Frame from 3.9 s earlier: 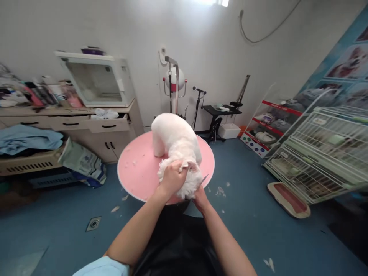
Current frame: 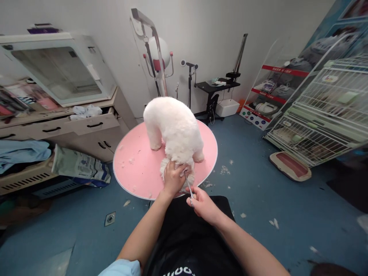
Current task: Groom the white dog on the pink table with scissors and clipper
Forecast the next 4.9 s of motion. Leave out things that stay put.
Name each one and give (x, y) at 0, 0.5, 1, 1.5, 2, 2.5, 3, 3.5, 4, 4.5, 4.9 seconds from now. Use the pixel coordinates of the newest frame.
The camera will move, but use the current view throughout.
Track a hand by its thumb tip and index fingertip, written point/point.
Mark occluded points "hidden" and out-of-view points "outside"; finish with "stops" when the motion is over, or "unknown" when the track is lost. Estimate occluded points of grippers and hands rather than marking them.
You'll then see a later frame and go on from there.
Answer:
right hand: (186, 199)/(185, 191) (200, 186)/(190, 187) (200, 189)/(190, 189) (187, 196)/(186, 191) (195, 193)/(187, 192) (185, 199)/(185, 194) (191, 204)/(188, 192) (190, 199)/(190, 194) (190, 205)/(187, 196) (195, 201)/(192, 189) (191, 205)/(191, 198)

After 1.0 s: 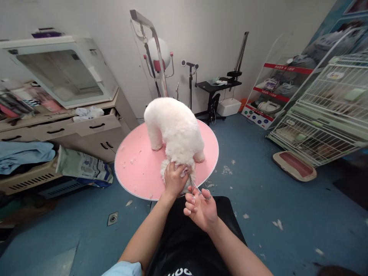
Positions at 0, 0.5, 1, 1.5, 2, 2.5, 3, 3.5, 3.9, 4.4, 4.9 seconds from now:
silver scissor-style forceps: (194, 187) (191, 190) (191, 190) (190, 192) (190, 189) (194, 191) (191, 190) (194, 192) (191, 188) (191, 193) (191, 194)
right hand: (200, 189)/(190, 189) (187, 196)/(186, 192) (195, 194)/(188, 193) (185, 200)/(185, 195) (191, 204)/(189, 192) (191, 200)/(191, 194) (190, 206)/(187, 197) (196, 202)/(193, 189) (191, 206)/(191, 199) (188, 208)/(187, 198) (188, 209)/(188, 199)

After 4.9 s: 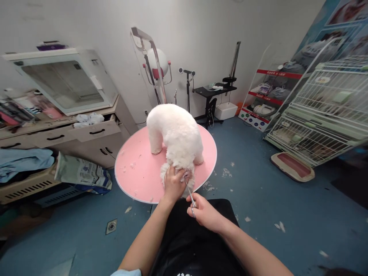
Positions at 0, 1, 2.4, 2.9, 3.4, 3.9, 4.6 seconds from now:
silver scissor-style forceps: (190, 195) (195, 189) (189, 193) (193, 196) (192, 193) stops
right hand: (188, 209)/(188, 200) (201, 188)/(193, 191) (186, 209)/(186, 200) (187, 208)/(190, 203) (187, 201)/(187, 195) (190, 208)/(187, 200) (188, 206)/(188, 198)

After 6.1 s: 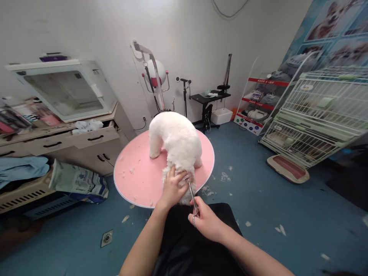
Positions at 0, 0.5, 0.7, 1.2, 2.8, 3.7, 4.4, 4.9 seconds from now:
silver scissor-style forceps: (193, 200) (197, 207) (201, 209) (207, 218) hidden (197, 157) (190, 155) (193, 176)
fluffy white dog: (179, 145) (181, 147) (182, 145) (187, 147) (178, 146) (173, 141) (171, 145) (175, 156)
left hand: (185, 183)/(187, 174) (180, 175)/(184, 177) (177, 177)/(182, 175) unknown
right hand: (191, 216)/(190, 207) (193, 210)/(194, 201) (198, 220)/(199, 211) (202, 228)/(206, 221) unknown

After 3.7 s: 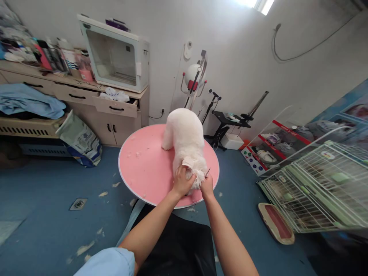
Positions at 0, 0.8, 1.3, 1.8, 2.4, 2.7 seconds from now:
silver scissor-style forceps: (207, 174) (204, 170) (197, 190) (200, 198) (208, 225) (199, 213)
fluffy white dog: (187, 146) (185, 150) (183, 161) (184, 166) stops
left hand: (194, 175)/(189, 163) (195, 161)/(192, 162) (174, 188)/(178, 183) (177, 193)/(180, 186) (190, 194)/(192, 188) (190, 196)/(192, 189)
right hand: (197, 172)/(197, 167) (195, 165)/(193, 168) (191, 183)/(188, 184) (191, 190)/(188, 195) (215, 228)/(203, 227) (208, 211)/(194, 216)

